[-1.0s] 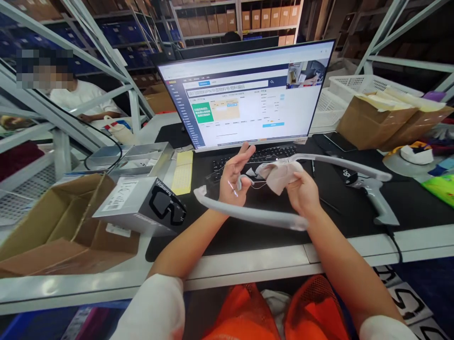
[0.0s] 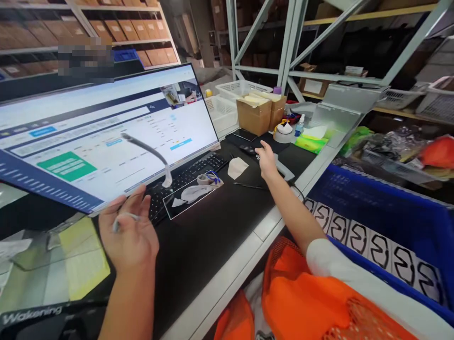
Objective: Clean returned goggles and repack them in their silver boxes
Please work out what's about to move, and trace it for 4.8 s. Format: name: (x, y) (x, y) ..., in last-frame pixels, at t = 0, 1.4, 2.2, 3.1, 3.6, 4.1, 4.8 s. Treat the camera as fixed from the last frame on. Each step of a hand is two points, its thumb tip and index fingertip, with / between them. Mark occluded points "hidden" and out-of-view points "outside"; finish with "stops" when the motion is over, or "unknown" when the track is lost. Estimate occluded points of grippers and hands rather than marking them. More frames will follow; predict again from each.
clear goggles with grey arms: (138, 198) (201, 203) (204, 200) (206, 190) (200, 190) (191, 196) (174, 208)
white tissue: hidden (208, 190) (205, 192) (205, 195) (204, 196) (222, 174) (227, 180)
left hand: (119, 215)/(122, 198) (188, 215)/(198, 201) (205, 208)/(194, 197) (202, 204)/(194, 196) (192, 201)/(185, 194) unknown
right hand: (255, 148)/(256, 141) (219, 191)/(222, 175) (219, 208)/(207, 200) (212, 214)/(196, 200) (215, 210)/(200, 198) (228, 185)/(218, 177) (227, 181)/(223, 177)

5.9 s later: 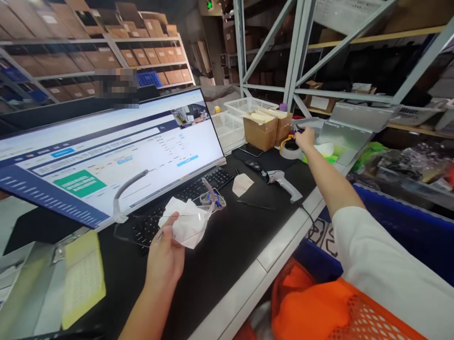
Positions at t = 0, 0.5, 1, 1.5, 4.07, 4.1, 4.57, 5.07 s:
clear goggles with grey arms: (167, 219) (182, 216) (208, 227) (212, 225) (195, 228) (197, 227) (209, 224) (211, 228)
white tissue: (184, 221) (182, 220) (207, 224) (220, 230) (181, 217) (184, 217) (207, 222) (209, 219)
small spray bottle: hidden hidden hidden (271, 208) hidden hidden (293, 156) (293, 156)
left hand: (167, 225)/(175, 216) (172, 225)/(180, 213) (204, 232)/(210, 218) (207, 236)/(218, 223) (185, 233)/(185, 218) (187, 233)/(187, 219) (206, 233)/(209, 221) (205, 240)/(209, 224)

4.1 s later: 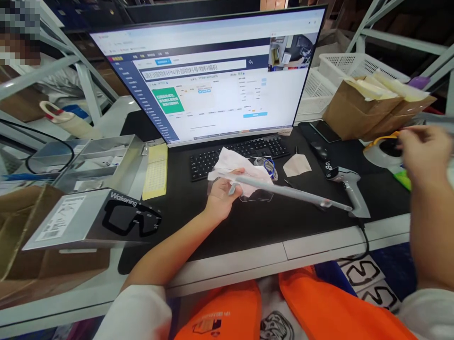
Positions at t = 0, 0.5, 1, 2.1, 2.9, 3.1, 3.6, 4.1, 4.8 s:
clear goggles with grey arms: (250, 186) (261, 190) (261, 194) (257, 178) (253, 170) (250, 169) (231, 174) (259, 196) (249, 190)
white tissue: (241, 170) (260, 186) (260, 184) (258, 183) (260, 179) (261, 176) (300, 173) (270, 201) (319, 171)
left hand: (241, 187)/(241, 173) (258, 197)/(260, 185) (257, 203)/(260, 189) (250, 191)/(242, 176) (243, 177)/(239, 168) (240, 176)/(237, 166) (220, 179)/(219, 160) (253, 203)/(257, 185) (237, 200)/(233, 177)
right hand: (396, 141)/(405, 134) (255, 177)/(251, 176) (262, 174)/(259, 173) (244, 205)/(241, 179) (257, 196)/(245, 180) (263, 194)/(249, 179) (295, 178)/(293, 164) (282, 207)/(261, 198) (324, 177)/(313, 163)

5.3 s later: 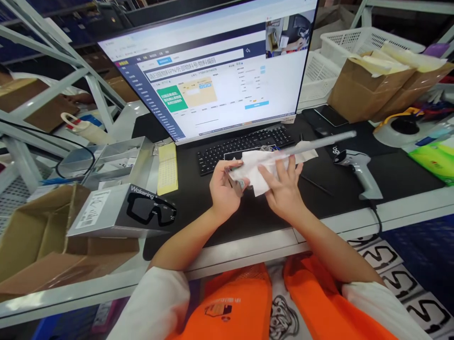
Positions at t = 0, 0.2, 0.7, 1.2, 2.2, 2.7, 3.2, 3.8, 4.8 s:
clear goggles with grey arms: (255, 170) (249, 161) (234, 176) (250, 180) (257, 164) (249, 162) (265, 170) stops
white tissue: (259, 170) (261, 175) (293, 156) (283, 164) (265, 181) (280, 170) (270, 184) (287, 179) (280, 181)
left hand: (248, 177)/(240, 164) (241, 169)/(236, 158) (225, 173)/(219, 154) (248, 185)/(241, 169) (253, 175)/(246, 165) (245, 164)/(233, 147) (252, 179)/(254, 169) (250, 170)/(249, 161) (253, 174)/(254, 165)
right hand: (268, 185)/(256, 166) (275, 182)/(258, 173) (301, 158)/(291, 155) unknown

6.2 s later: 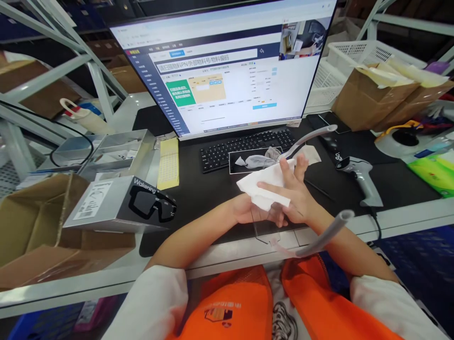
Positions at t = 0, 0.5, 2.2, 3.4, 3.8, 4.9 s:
clear goggles with grey arms: (270, 208) (274, 196) (277, 202) (270, 188) (265, 191) (274, 205)
white tissue: (265, 185) (273, 171) (307, 176) (271, 175) (280, 173) (312, 167)
left hand: (272, 188)/(289, 200) (275, 195)/(284, 209) (275, 194)/(288, 209) (267, 184)/(275, 194) (265, 187)/(277, 192) (275, 197)/(288, 199)
right hand: (271, 211)/(267, 187) (276, 186)/(271, 168) (304, 181)/(303, 164) (275, 186)/(265, 171) unknown

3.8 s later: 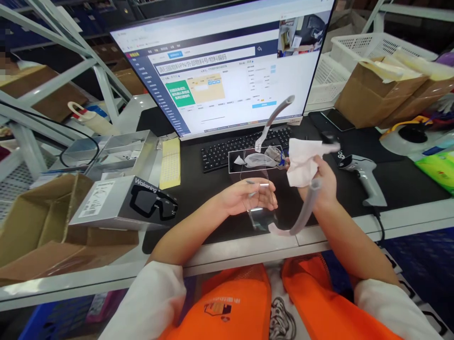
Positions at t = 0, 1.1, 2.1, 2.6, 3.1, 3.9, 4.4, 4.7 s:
clear goggles with grey arms: (261, 191) (270, 205) (255, 179) (250, 178) (259, 177) (225, 147) (230, 146) (223, 144)
white tissue: (277, 172) (309, 166) (300, 164) (301, 158) (301, 174) (339, 142) (416, 123) hidden
left hand: (260, 186)/(273, 191) (270, 197)/(284, 199) (255, 182)/(257, 164) (251, 180)/(246, 159) (263, 183)/(247, 169) (236, 153)/(219, 146) (235, 153)/(222, 145) (230, 151)/(216, 142)

